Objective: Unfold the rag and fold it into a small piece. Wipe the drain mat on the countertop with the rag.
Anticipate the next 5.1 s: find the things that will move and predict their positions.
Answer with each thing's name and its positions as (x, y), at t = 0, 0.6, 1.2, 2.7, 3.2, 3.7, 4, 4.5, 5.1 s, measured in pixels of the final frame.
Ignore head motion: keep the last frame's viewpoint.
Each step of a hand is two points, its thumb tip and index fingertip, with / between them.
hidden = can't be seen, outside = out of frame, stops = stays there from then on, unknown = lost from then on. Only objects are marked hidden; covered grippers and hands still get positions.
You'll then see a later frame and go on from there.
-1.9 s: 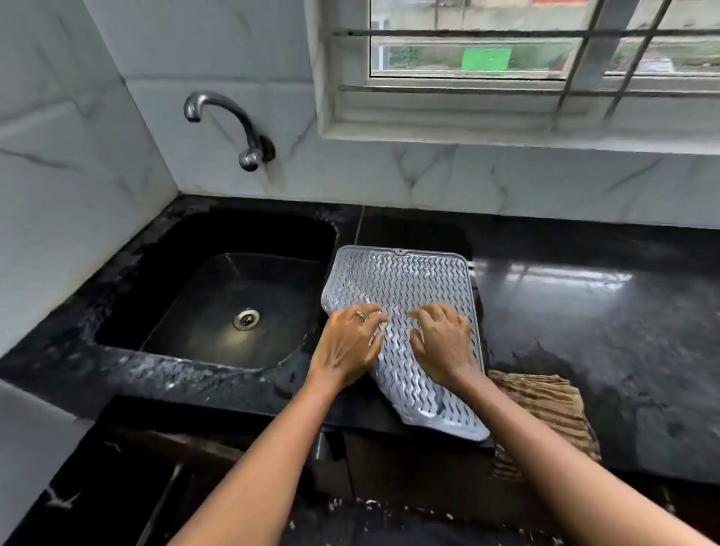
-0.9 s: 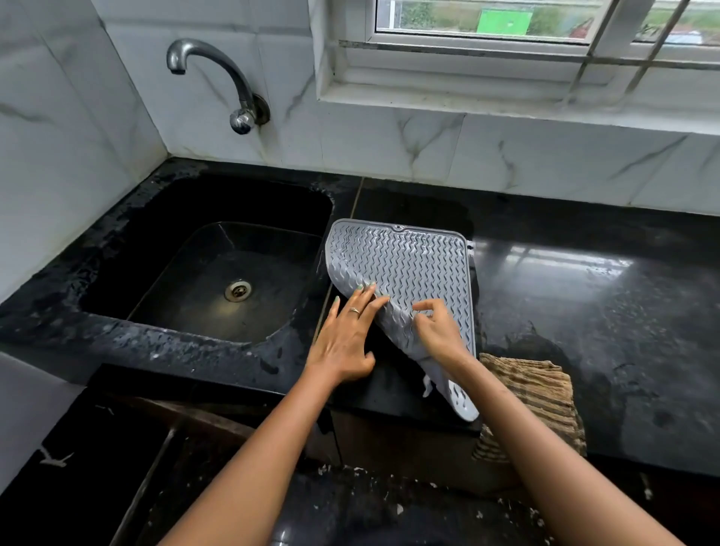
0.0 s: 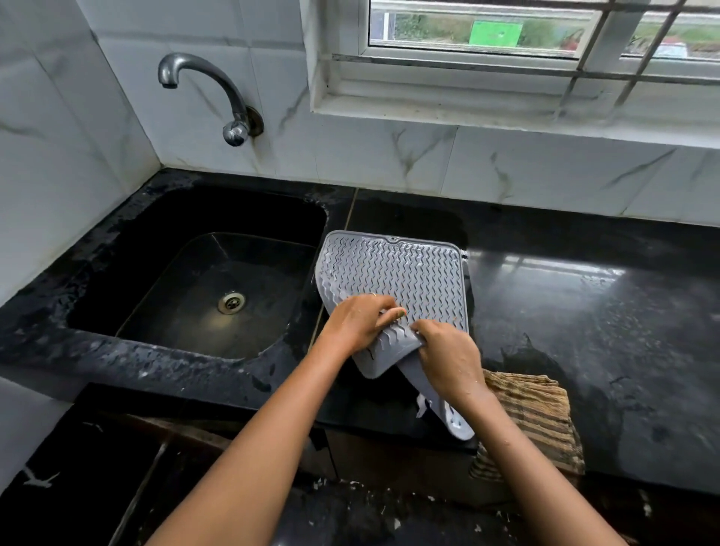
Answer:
grey ribbed silicone drain mat: (399, 310) (383, 321) stops
brown checked rag: (531, 422) (531, 422) (531, 422) (470, 300) (389, 358) (379, 342) (393, 337) (442, 318) (428, 239)
left hand: (404, 307)/(391, 313) (368, 383)/(356, 338) (394, 394)/(392, 359) (457, 283)/(462, 276) (371, 400)/(374, 398) (379, 386)/(363, 333) (387, 361)/(382, 327) (446, 342)/(443, 330) (390, 272)/(377, 251)
right hand: (424, 338)/(412, 327) (362, 386)/(371, 347) (425, 362)/(422, 349) (486, 291)/(490, 274) (424, 391)/(413, 396) (384, 361)/(375, 335) (425, 337)/(421, 325) (427, 312)/(424, 314) (418, 260)/(432, 233)

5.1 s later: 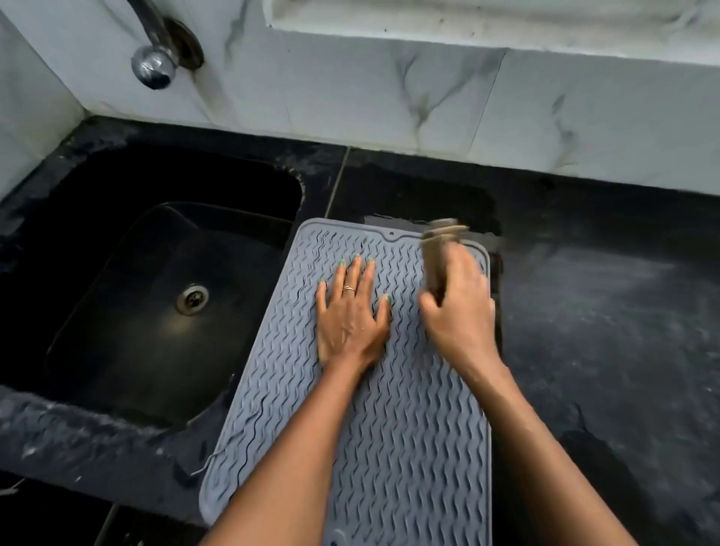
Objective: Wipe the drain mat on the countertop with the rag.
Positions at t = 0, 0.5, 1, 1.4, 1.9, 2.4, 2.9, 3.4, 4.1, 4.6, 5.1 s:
brown checked rag: (441, 257) (416, 260) (449, 245) (416, 246) (484, 259) (499, 266) (465, 254) (452, 357) (437, 376) (451, 287) (432, 452)
left hand: (384, 292)/(367, 257) (379, 291)/(364, 255) (382, 293)/(366, 253) (384, 292)/(366, 257) (381, 295)/(365, 256) (400, 299)/(399, 261) (413, 278)/(424, 241) stops
right hand: (423, 285)/(449, 241) (417, 265)/(399, 235) (450, 257)/(428, 230) (412, 245)/(401, 236) (482, 252)/(475, 248) (491, 264)/(487, 264) (452, 271)/(452, 236) (449, 355)/(441, 344) (432, 387)/(438, 376) (443, 287)/(453, 265) (426, 464)/(434, 434)

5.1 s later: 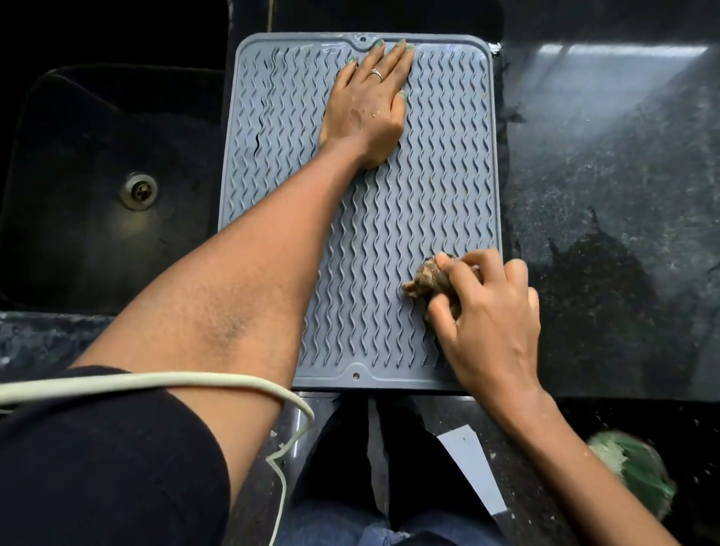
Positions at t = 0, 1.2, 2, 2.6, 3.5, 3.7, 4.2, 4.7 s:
brown checked rag: (441, 283) (449, 311) (441, 357) (418, 348) (418, 232) (417, 224) (392, 56) (391, 230)
left hand: (395, 92)/(405, 44) (384, 182)/(371, 131) (385, 219)/(368, 167) (374, 240)/(364, 189) (356, 129)/(347, 86) (349, 104)/(335, 64) (340, 98)/(336, 54) (342, 100)/(338, 55)
right hand: (438, 292)/(443, 264) (482, 306)/(459, 279) (458, 345)/(449, 331) (433, 343)/(436, 335) (388, 250)/(418, 207) (410, 261)/(423, 201) (372, 73)/(375, 34) (374, 262)/(372, 243)

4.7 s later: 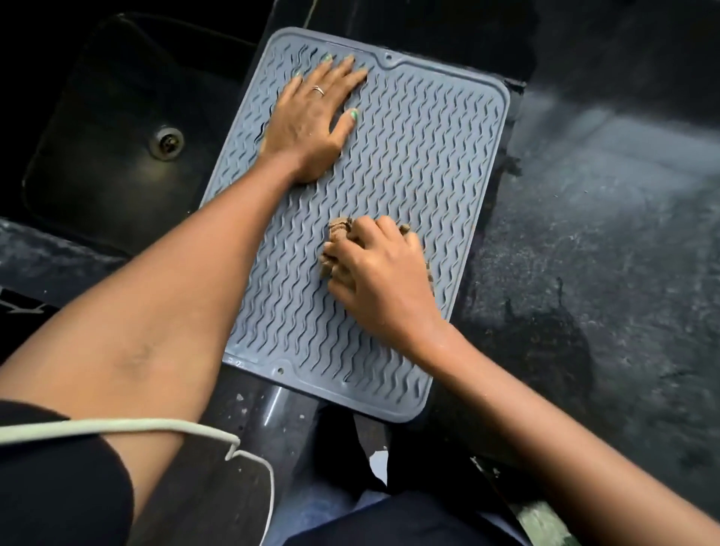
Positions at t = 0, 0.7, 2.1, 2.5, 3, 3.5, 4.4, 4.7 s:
brown checked rag: (354, 245) (361, 183) (386, 141) (318, 329) (364, 219) (338, 271) (351, 104) (372, 74)
left hand: (352, 110)/(360, 65) (339, 99)/(347, 53) (316, 173)/(314, 124) (317, 176)/(314, 126) (316, 190)/(312, 141) (315, 190)/(310, 142) (318, 113)/(318, 72) (318, 99)/(317, 56)
right hand: (329, 271)/(334, 252) (349, 194)/(360, 179) (355, 140)/(386, 121) (302, 331)/(324, 325) (343, 220)/(367, 211) (312, 270)/(332, 269) (330, 89)/(341, 94) (352, 73)/(370, 58)

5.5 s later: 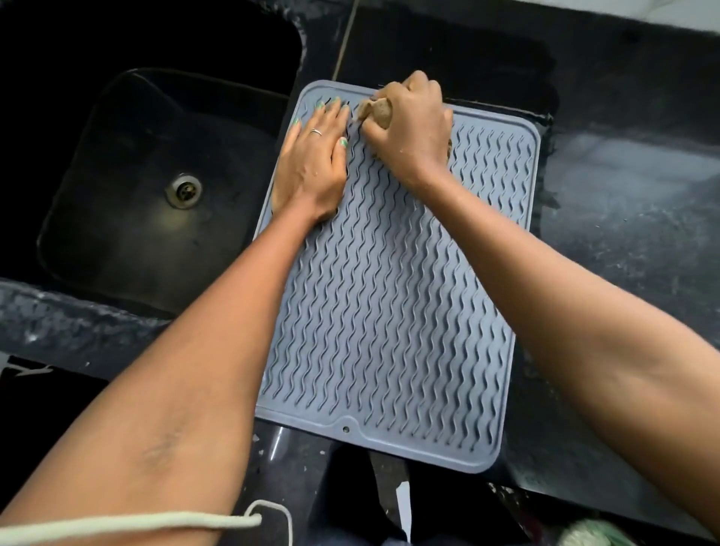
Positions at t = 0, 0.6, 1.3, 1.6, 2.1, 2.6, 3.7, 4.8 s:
brown checked rag: (385, 114) (373, 213) (336, 342) (380, 192) (341, 341) (314, 428) (383, 296) (386, 322)
left hand: (338, 137)/(342, 99) (337, 134)/(341, 100) (341, 138)/(340, 101) (338, 175)/(337, 129) (341, 196)/(333, 151) (332, 240)/(325, 184) (328, 255)/(328, 206) (355, 358)/(358, 353)
right hand: (371, 111)/(381, 104) (351, 210)/(357, 206) (316, 340)/(335, 358) (362, 195)/(385, 178) (315, 343)/(334, 343) (294, 443)/(310, 427) (416, 287)/(453, 255) (433, 377)/(419, 355)

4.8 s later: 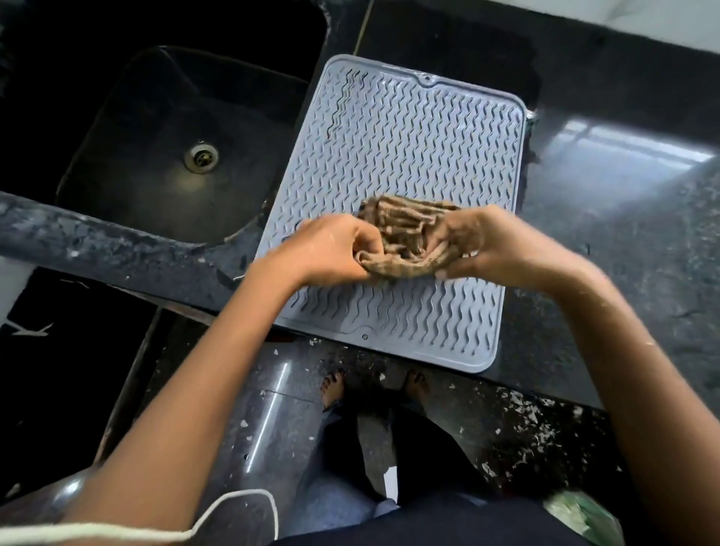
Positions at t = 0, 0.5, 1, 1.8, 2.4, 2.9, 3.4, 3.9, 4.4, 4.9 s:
brown checked rag: (405, 234) (399, 214) (377, 189) (419, 83) (361, 87) (341, 70) (345, 142) (339, 204) (440, 210) (420, 210)
left hand: (376, 270)/(380, 262) (377, 202)/(366, 188) (365, 87)/(373, 75) (357, 64)/(354, 56) (351, 63)/(355, 51) (346, 43)/(340, 41) (354, 67)/(349, 51) (355, 53)/(350, 54) (313, 125)/(291, 139) (330, 109)/(319, 105)
right hand: (443, 279)/(432, 260) (397, 266)/(384, 219) (404, 186)/(385, 160) (435, 88)/(424, 67) (375, 107)/(357, 80) (363, 87)/(346, 66) (346, 136)/(325, 117) (344, 232)/(335, 201) (435, 216)/(446, 183) (415, 219)/(422, 186)

